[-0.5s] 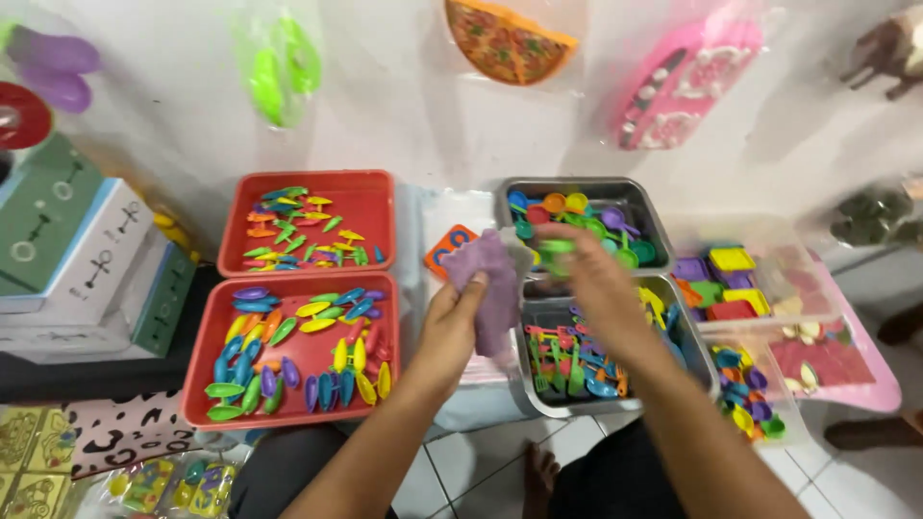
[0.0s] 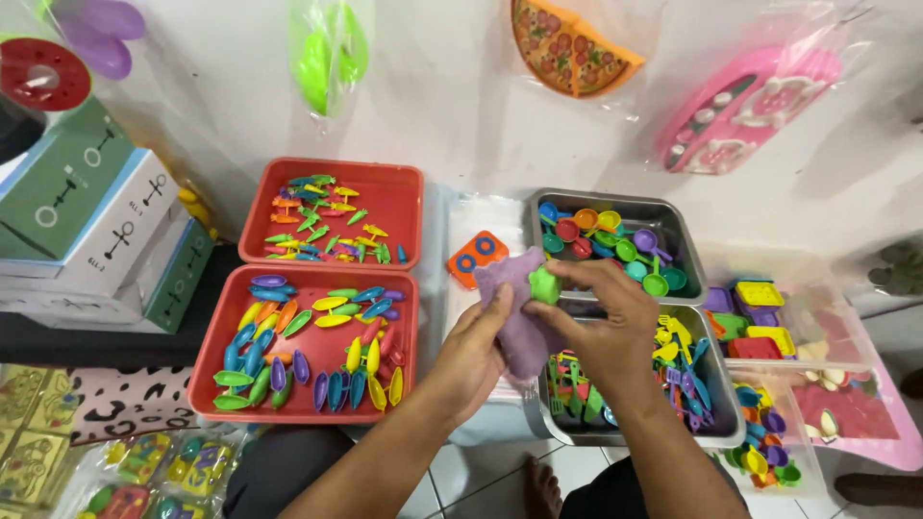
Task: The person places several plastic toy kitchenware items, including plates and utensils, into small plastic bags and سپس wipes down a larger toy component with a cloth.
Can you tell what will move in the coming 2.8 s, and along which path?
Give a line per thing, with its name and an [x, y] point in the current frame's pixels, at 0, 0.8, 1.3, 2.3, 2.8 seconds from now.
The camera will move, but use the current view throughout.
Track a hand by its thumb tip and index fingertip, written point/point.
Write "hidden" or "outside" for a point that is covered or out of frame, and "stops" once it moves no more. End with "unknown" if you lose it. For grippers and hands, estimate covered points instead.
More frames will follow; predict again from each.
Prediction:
purple cloth: [516, 308] [501, 275] [514, 282] [505, 274] [491, 277]
small green toy cup: [544, 285] [535, 295] [541, 288] [537, 284] [521, 298]
left hand: [499, 287]/[532, 304] [504, 284]/[518, 295] [497, 281]/[516, 263] [508, 300]/[502, 259] [472, 269]/[489, 260]
right hand: [523, 307]/[545, 267] [524, 312]/[543, 273] [523, 305]/[550, 265] [526, 310]/[543, 268] [517, 308]/[516, 283]

